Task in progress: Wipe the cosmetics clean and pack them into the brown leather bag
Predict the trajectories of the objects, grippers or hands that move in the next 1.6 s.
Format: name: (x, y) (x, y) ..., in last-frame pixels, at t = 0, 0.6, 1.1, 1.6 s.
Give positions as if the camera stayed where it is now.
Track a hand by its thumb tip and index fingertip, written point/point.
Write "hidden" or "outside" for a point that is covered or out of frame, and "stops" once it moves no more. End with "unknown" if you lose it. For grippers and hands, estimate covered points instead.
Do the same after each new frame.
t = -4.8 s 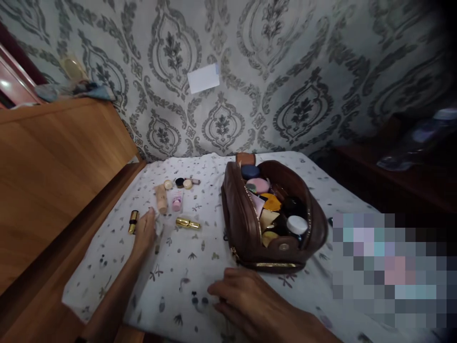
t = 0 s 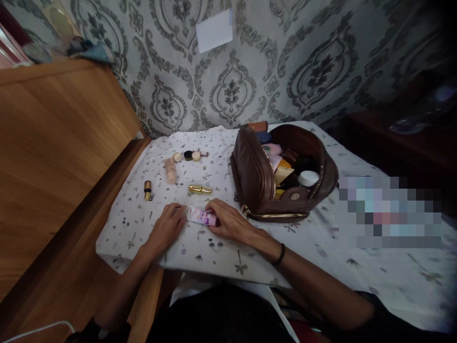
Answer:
white wipe: (184, 212) (208, 221) (181, 216) (193, 213)
left hand: (184, 217)/(189, 210) (202, 224)/(211, 215) (180, 219)/(186, 219) (191, 217)/(199, 210)
right hand: (212, 223)/(206, 214) (210, 223)/(204, 202) (210, 223)/(207, 215) (207, 221)/(204, 215)

